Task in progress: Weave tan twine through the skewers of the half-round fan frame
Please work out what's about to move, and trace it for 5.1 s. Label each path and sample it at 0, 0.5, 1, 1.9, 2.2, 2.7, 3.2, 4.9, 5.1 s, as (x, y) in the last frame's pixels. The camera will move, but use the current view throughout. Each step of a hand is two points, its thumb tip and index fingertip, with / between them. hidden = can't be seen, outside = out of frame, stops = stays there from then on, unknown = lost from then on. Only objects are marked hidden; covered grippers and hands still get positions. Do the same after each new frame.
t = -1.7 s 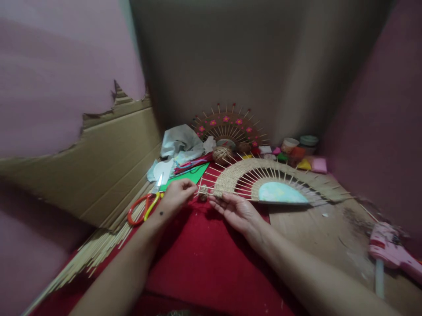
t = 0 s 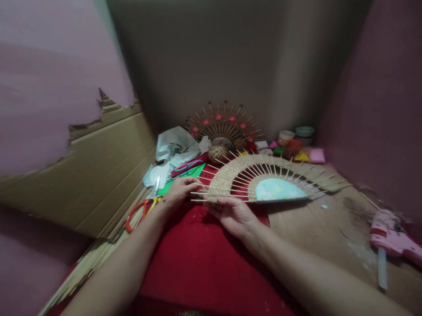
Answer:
half-round woven skewer fan frame: (267, 172) (266, 170) (265, 168) (259, 169) (259, 171) (257, 171) (252, 172) hidden (241, 188)
tan twine strand: (204, 189) (205, 182) (204, 178) (202, 181) (210, 173) (204, 173) (209, 164) hidden (213, 166)
left hand: (203, 185)/(201, 186) (204, 174)/(202, 177) (198, 167)/(197, 169) (207, 173)/(207, 174) (212, 169)/(209, 170) (205, 164)/(202, 166) (207, 162)/(206, 162) unknown
right hand: (218, 201)/(214, 195) (218, 201)/(213, 194) (218, 202)/(214, 195) (216, 206)/(210, 196) (217, 212)/(209, 202) (216, 215)/(209, 206) (215, 221)/(204, 211) (216, 207)/(212, 209) (220, 168)/(215, 168)

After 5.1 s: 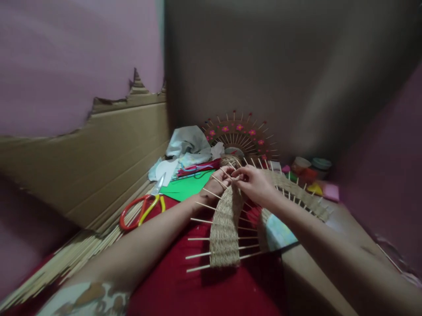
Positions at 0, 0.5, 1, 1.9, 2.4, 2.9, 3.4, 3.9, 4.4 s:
half-round woven skewer fan frame: (257, 209) (254, 208) (263, 215) (303, 253) (278, 226) (268, 225) (267, 224) (270, 235) (281, 245)
tan twine strand: (230, 177) (228, 184) (234, 182) (246, 162) (245, 172) (237, 180) (229, 208) (240, 188) (232, 197)
left hand: (236, 180)/(237, 172) (240, 179)/(241, 175) (230, 193)/(233, 188) (242, 126)/(235, 129) (235, 157)/(241, 155) (230, 179)/(243, 189) (244, 199)/(254, 188) (265, 220)/(270, 220) (266, 252)/(269, 265)
right hand: (239, 182)/(233, 180) (236, 191)/(230, 191) (245, 197)/(246, 197) (295, 227)/(299, 233) (262, 197)/(264, 200) (251, 196)/(248, 197) (253, 194)/(251, 198) (267, 205)/(268, 223) (271, 201)/(253, 204)

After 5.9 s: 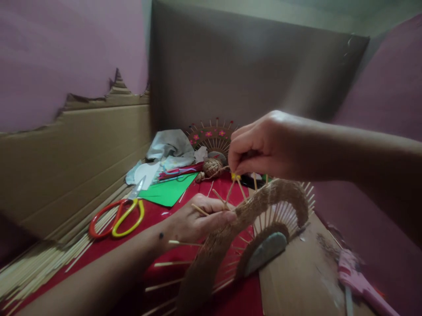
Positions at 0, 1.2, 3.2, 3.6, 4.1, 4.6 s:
half-round woven skewer fan frame: (254, 224) (253, 221) (267, 222) (271, 224) (238, 252) (224, 247)
tan twine strand: (230, 190) (239, 185) (248, 179) (272, 183) (255, 207) (242, 203)
left hand: (236, 217)/(235, 234) (235, 218)/(236, 231) (256, 190)/(242, 154) (266, 189)/(263, 182) (254, 209)/(253, 207) (240, 205)/(239, 196)
right hand: (236, 168)/(239, 177) (249, 164)/(248, 174) (256, 188)/(268, 191) (289, 185)/(278, 185) (269, 213)/(257, 211) (249, 206)/(252, 208)

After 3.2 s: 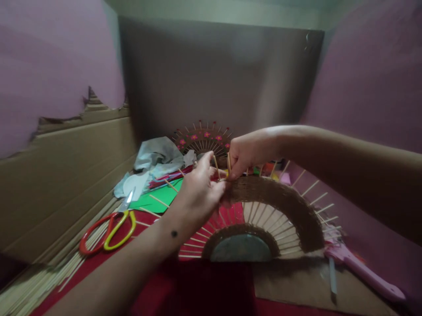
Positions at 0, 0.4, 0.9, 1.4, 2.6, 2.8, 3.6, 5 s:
half-round woven skewer fan frame: (243, 211) (246, 212) (220, 242) (213, 241) (215, 246) (215, 248) (217, 249) (218, 252)
tan twine strand: (223, 174) (241, 175) (235, 199) (228, 198) (230, 196) (231, 196) (238, 209) (241, 210)
left hand: (231, 183)/(217, 152) (239, 181)/(237, 175) (233, 201)/(233, 199) (225, 200)/(226, 192) (229, 205)/(231, 204) (229, 206)/(232, 204) (234, 208)/(233, 209) (230, 211)/(227, 219)
right hand: (231, 181)/(241, 183) (252, 174)/(246, 175) (246, 202)/(238, 203) (234, 199)/(238, 202) (236, 188)/(237, 191) (238, 188)/(238, 191) (249, 210)/(250, 211) (253, 211)/(249, 212)

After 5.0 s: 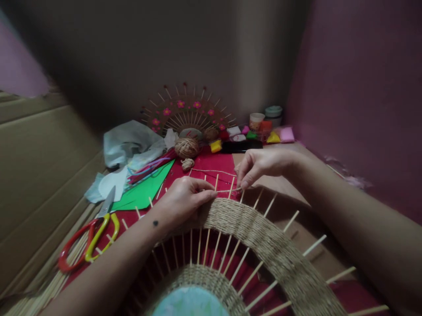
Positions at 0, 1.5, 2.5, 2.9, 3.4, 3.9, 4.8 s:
half-round woven skewer fan frame: (206, 246) (209, 241) (206, 228) (202, 230) (200, 234) (200, 234) (207, 234)
tan twine strand: (228, 190) (233, 179) (231, 178) (233, 183) (240, 182) (244, 189) (250, 185)
left hand: (216, 194)/(216, 202) (222, 190)/(221, 189) (208, 178)/(205, 176) (211, 181)/(208, 166) (222, 190)/(227, 167) (228, 189)/(239, 161) (251, 189)/(248, 168)
right hand: (243, 189)/(240, 190) (249, 176)/(251, 176) (254, 186)/(254, 184) (260, 191)/(259, 188) (259, 187)/(256, 184) (259, 195)/(259, 193) (263, 183)/(262, 188)

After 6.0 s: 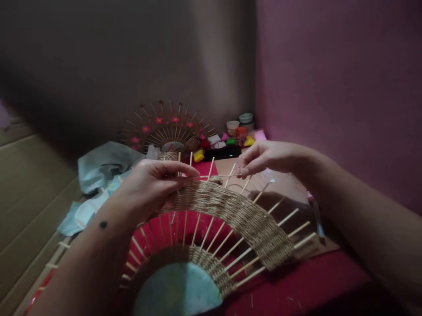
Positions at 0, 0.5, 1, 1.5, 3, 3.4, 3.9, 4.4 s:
half-round woven skewer fan frame: (173, 228) (170, 222) (164, 213) (163, 213) (161, 209) (162, 210) (163, 211) (166, 213)
tan twine strand: (221, 176) (212, 178) (220, 174) (216, 176) (222, 167) (219, 175) (223, 176) (228, 182)
left hand: (195, 181)/(199, 177) (184, 176)/(186, 169) (182, 169)/(184, 164) (181, 171)/(183, 165) (208, 168)/(201, 144) (207, 169)/(203, 146) (206, 170)/(206, 148) (227, 182)/(234, 165)
right hand: (244, 176)/(244, 177) (233, 183)/(221, 179) (232, 175)/(226, 180) (224, 180)/(233, 183) (239, 169)/(241, 171) (233, 181)/(224, 179) (234, 186)/(224, 184) (236, 186)/(228, 183)

